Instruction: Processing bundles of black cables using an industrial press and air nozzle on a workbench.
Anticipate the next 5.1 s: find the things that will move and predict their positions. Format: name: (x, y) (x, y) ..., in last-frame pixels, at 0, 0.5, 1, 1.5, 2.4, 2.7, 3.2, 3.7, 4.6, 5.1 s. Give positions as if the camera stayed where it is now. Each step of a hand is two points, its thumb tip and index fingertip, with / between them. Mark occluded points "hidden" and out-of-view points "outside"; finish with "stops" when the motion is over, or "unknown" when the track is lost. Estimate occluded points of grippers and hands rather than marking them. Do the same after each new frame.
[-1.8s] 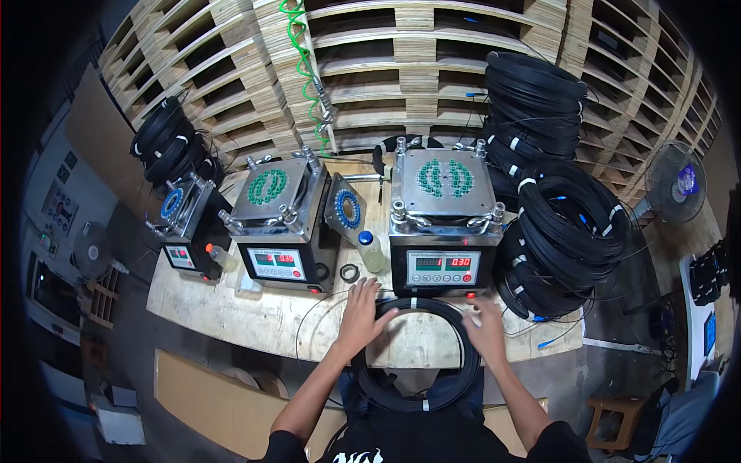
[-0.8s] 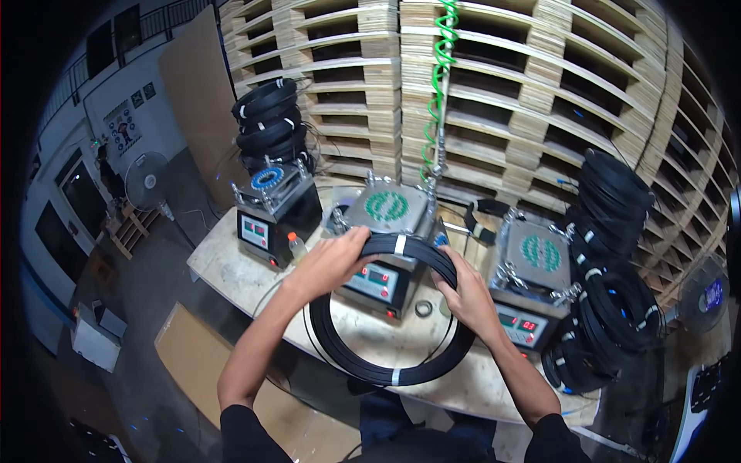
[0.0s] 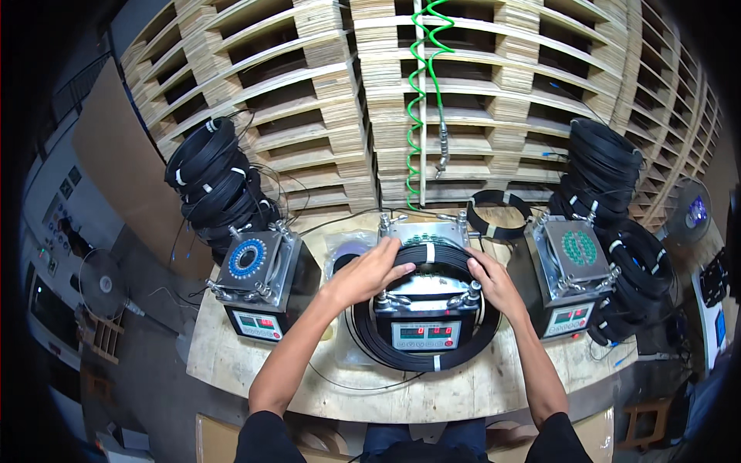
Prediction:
left hand: (412, 269)/(396, 250) (393, 233)/(390, 224) (402, 216)/(402, 201) (413, 195)/(426, 208) (414, 230)/(412, 221) (409, 227)/(406, 219) (411, 227)/(407, 214) (411, 229)/(408, 218) (417, 230)/(411, 225) (422, 234)/(414, 228)
right hand: (470, 263)/(466, 251) (478, 221)/(464, 223) (452, 201)/(443, 209) (452, 198)/(446, 196) (444, 219)/(442, 212) (439, 222)/(442, 215) (442, 228)/(444, 218) (445, 236)/(440, 230) (439, 239)/(434, 226) (439, 238)/(436, 227)

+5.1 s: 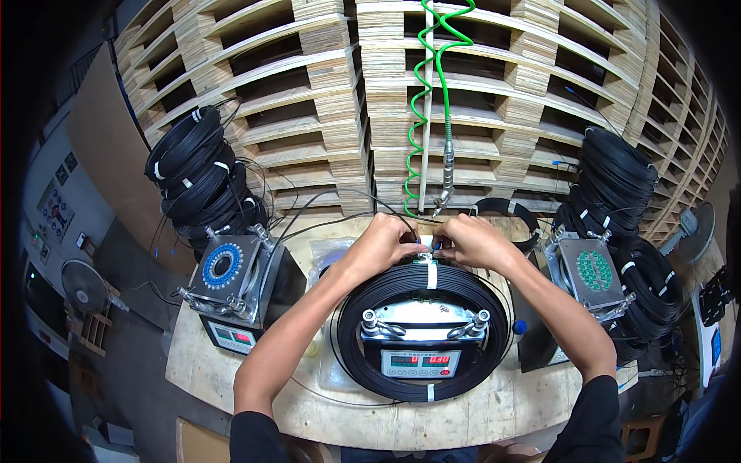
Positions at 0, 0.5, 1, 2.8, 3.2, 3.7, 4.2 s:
left hand: (424, 249)/(415, 241) (426, 248)/(417, 240) (423, 255)/(418, 247) (415, 252)/(414, 245) (422, 251)/(423, 236) (425, 249)/(426, 238) (426, 249)/(431, 238)
right hand: (443, 254)/(440, 240) (441, 256)/(439, 240) (440, 256)/(440, 239) (444, 198)/(446, 206) (449, 218)/(449, 220) (466, 208)/(464, 219) (473, 209)/(467, 221)

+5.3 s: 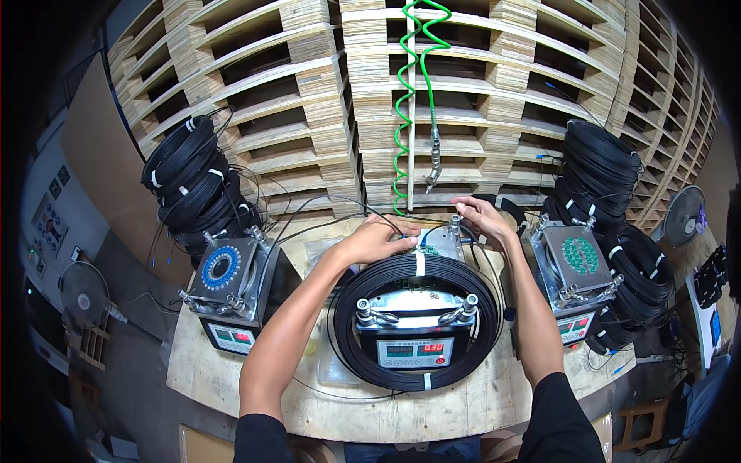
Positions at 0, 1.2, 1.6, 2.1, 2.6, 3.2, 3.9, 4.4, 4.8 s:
metal clamp lever: (465, 310) (468, 302) (466, 302) (469, 303) (470, 300) (465, 295) (464, 295) (464, 300) (472, 303)
left hand: (414, 242)/(417, 233) (357, 205)/(364, 205) (354, 208)/(357, 209) (356, 209)/(358, 207) (390, 290)/(386, 281) (367, 319)/(367, 304) (354, 323)/(345, 313) (351, 315)/(348, 320) (347, 314)/(345, 322)
right hand: (458, 208)/(452, 203) (466, 289)/(465, 275) (465, 291)/(465, 275) (469, 291)/(468, 275) (470, 289)/(471, 271) (466, 287)/(466, 270) (467, 288)/(467, 271) (452, 311)/(457, 290) (477, 318)/(482, 312)

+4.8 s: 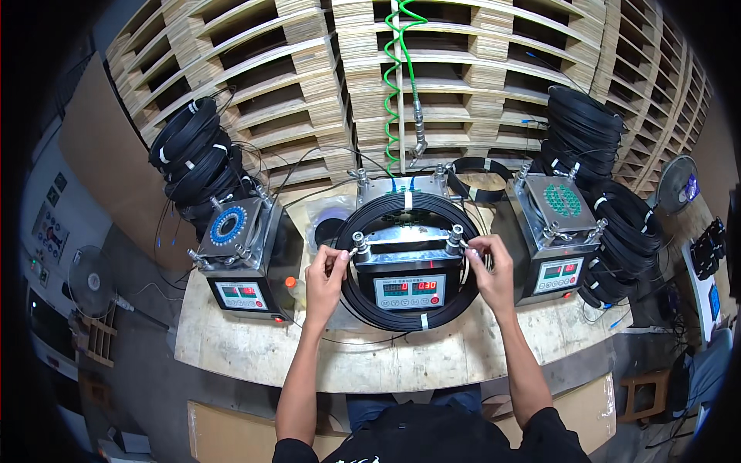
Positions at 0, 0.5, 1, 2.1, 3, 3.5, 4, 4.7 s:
left hand: (346, 253)/(344, 262) (347, 253)/(345, 263) (346, 253)/(346, 260) (345, 251)/(345, 258) (350, 316)/(341, 305) (314, 258)/(323, 244) (344, 215)/(356, 211) (369, 203)/(376, 196)
right hand: (467, 254)/(470, 248) (478, 244)/(483, 234) (474, 247)/(475, 238) (441, 324)/(429, 299) (474, 321)/(475, 308) (501, 250)/(488, 240) (469, 209)/(460, 203) (454, 206)/(450, 199)

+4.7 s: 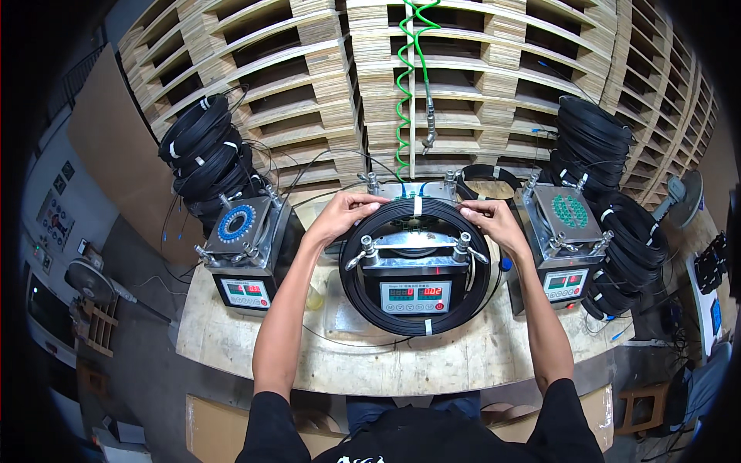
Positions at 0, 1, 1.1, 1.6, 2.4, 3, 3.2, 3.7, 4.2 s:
left hand: (378, 206)/(386, 200) (344, 250)/(350, 237) (338, 253)/(346, 237) (351, 226)/(359, 215) (375, 214)/(386, 204) (358, 264)/(357, 255) (353, 261)/(355, 258) (361, 167)/(367, 179) (364, 177)/(354, 174)
right hand: (463, 213)/(460, 206) (495, 289)/(498, 281) (486, 297)/(483, 293) (501, 237)/(500, 221) (448, 211)/(436, 196) (483, 251)/(484, 260) (493, 238)/(490, 256) (458, 168)/(452, 172) (488, 164)/(483, 168)

